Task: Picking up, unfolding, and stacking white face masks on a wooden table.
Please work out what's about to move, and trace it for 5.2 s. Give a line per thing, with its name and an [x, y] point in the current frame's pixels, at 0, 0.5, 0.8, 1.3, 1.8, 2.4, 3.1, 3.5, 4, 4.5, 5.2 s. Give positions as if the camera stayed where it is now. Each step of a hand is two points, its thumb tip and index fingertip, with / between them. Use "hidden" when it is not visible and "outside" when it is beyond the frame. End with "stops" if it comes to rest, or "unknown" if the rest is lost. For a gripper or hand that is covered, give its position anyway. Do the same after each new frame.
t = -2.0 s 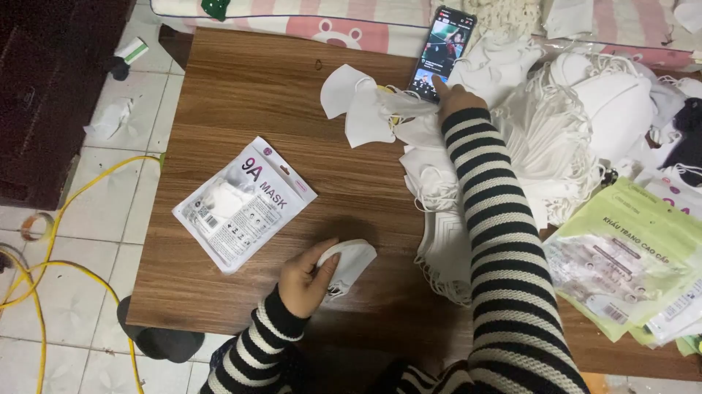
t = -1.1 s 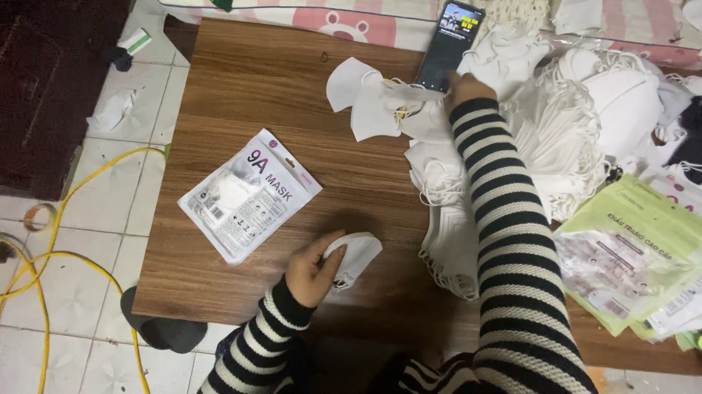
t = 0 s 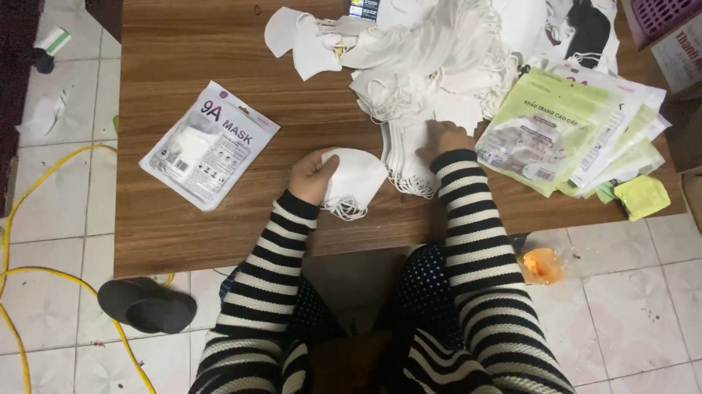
white face mask: [428, 155] [428, 155] [428, 155] [412, 146] [370, 185] [363, 179] hidden hidden hidden hidden hidden
left hand: [334, 157]/[335, 150] [335, 153]/[335, 146] [330, 152]/[330, 143] [332, 151]/[333, 142] [347, 159]/[349, 150] stops
right hand: [422, 150]/[430, 123] [424, 137]/[427, 126] [423, 143]/[428, 127] [419, 137]/[422, 128] [365, 173]/[369, 164] [359, 166]/[369, 148] [418, 141]/[429, 117] [425, 142]/[435, 120] [426, 142]/[431, 121] [429, 138]/[432, 123] [432, 132]/[434, 126]

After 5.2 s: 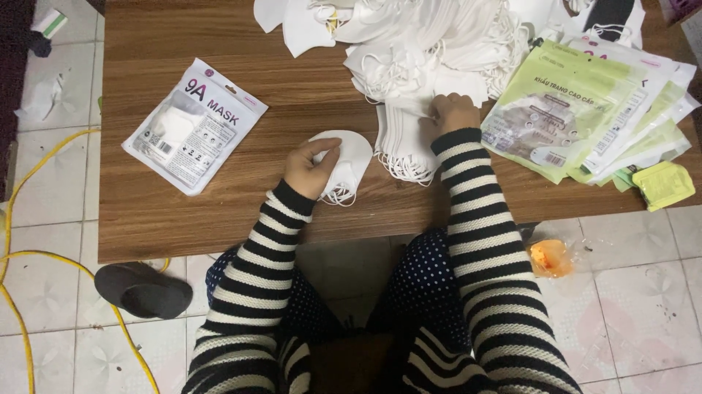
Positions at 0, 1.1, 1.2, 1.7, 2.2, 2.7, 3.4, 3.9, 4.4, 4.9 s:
stack of white face masks: [343, 164] [345, 167] [345, 167] [342, 167] [348, 179] [350, 181] [354, 173] [353, 170] [353, 168] [347, 167]
white face mask: [414, 134] [363, 173] [360, 175] [359, 170] [368, 187] [369, 188] hidden hidden hidden hidden
white face mask: hidden [434, 131] [434, 131] [434, 131] [434, 131] [434, 131] [434, 131] [434, 131] [408, 140] [375, 171]
left hand: [337, 150]/[339, 140] [341, 150]/[345, 148] [342, 151]/[345, 150] [334, 146]/[339, 147] [343, 156]/[351, 158] [350, 163]/[352, 160] [338, 148]/[339, 145] [333, 146]/[338, 146] [332, 144]/[336, 143] [330, 141]/[335, 139]
right hand: [432, 120]/[433, 114] [362, 145]/[364, 132] [360, 146]/[360, 133] [366, 149]/[365, 143] [364, 155]/[363, 149] [367, 147]/[366, 141] [418, 129]/[426, 106] [422, 128]/[425, 110] [433, 116]/[429, 110] [407, 120]/[401, 114]

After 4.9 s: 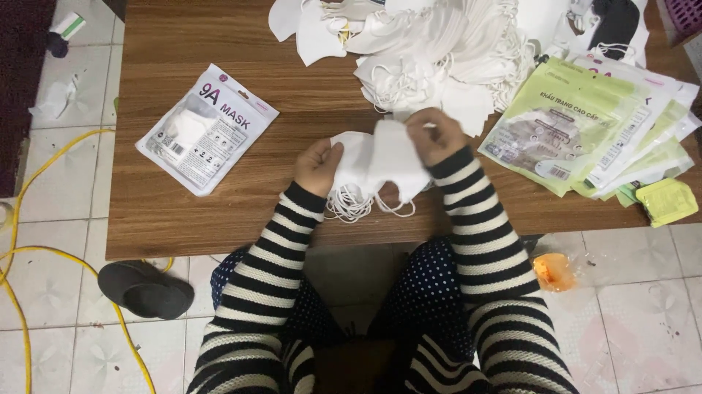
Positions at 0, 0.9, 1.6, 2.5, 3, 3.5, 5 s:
white face mask: hidden [412, 141] [415, 143] [370, 166] [365, 166] [377, 169] hidden
right hand: [413, 126]/[407, 120] [415, 125]/[416, 112] [430, 128]/[430, 121] [381, 145]/[384, 133] [373, 143]/[377, 133] [386, 138]/[388, 132] [434, 134]/[435, 117]

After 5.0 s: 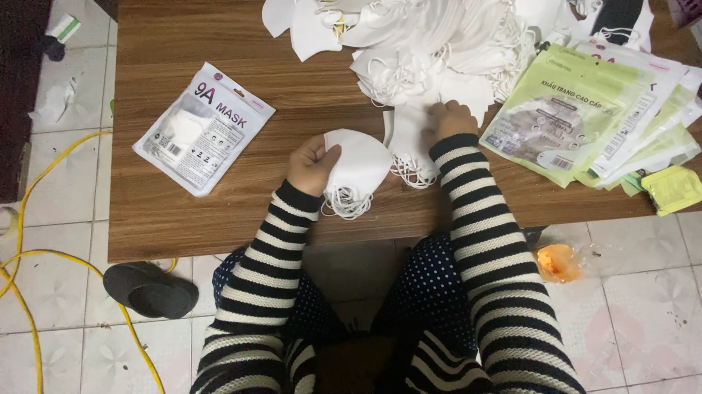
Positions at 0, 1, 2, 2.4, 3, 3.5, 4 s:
white face mask: [415, 137] [364, 164] hidden hidden hidden hidden hidden
white face mask: hidden [426, 136] [426, 136] [426, 136] [397, 157] [368, 175] hidden
left hand: [336, 146]/[338, 139] [333, 144]/[338, 137] [336, 152]/[346, 140] [333, 153]/[341, 140] [340, 145]/[343, 138] [347, 151]/[349, 149] [331, 144]/[334, 142]
right hand: [433, 131]/[434, 113] [369, 149]/[375, 142] [399, 131]/[405, 122] [429, 139]/[434, 115] [401, 135]/[408, 124] [365, 152]/[369, 142] [429, 142]/[440, 119]

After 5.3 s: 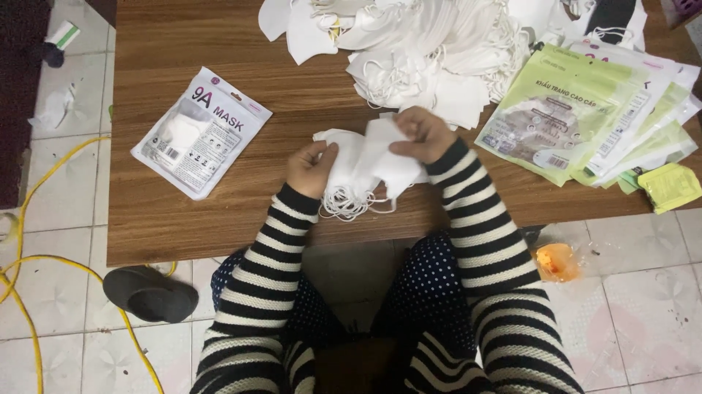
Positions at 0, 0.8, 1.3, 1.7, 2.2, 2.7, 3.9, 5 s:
white face mask: [388, 156] [364, 173] hidden hidden hidden hidden hidden hidden
white face mask: hidden [420, 139] [420, 139] [409, 148] [402, 137] [363, 173] hidden hidden
right hand: [389, 146]/[395, 124] [358, 161]/[364, 144] [419, 141]/[429, 119] [415, 144]/[421, 130] [422, 108]/[425, 99] [367, 149]/[372, 144] [426, 141]/[436, 127] [444, 107]/[450, 102]

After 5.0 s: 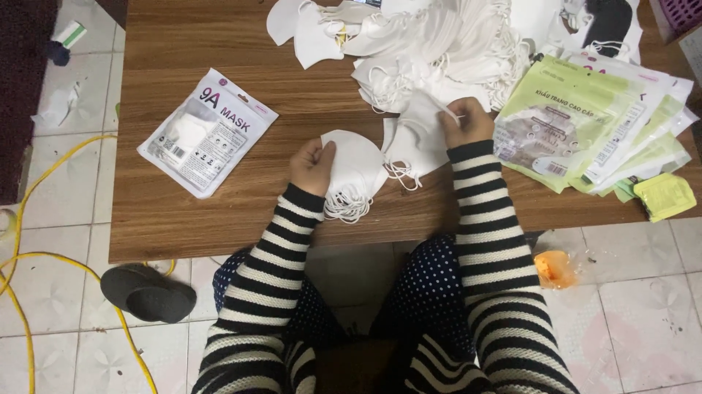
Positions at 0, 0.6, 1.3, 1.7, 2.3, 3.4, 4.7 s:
white face mask: [420, 135] [366, 167] hidden hidden hidden hidden hidden
white face mask: hidden hidden [415, 144] [415, 144] [371, 171] hidden hidden
white face mask: hidden hidden hidden hidden hidden [413, 145] [357, 161]
right hand: [445, 112]/[450, 108] [377, 151]/[384, 142] [422, 148]/[437, 127] [433, 135]/[438, 123] [381, 146]/[383, 138] [427, 139]/[434, 125] [430, 144]/[443, 127]

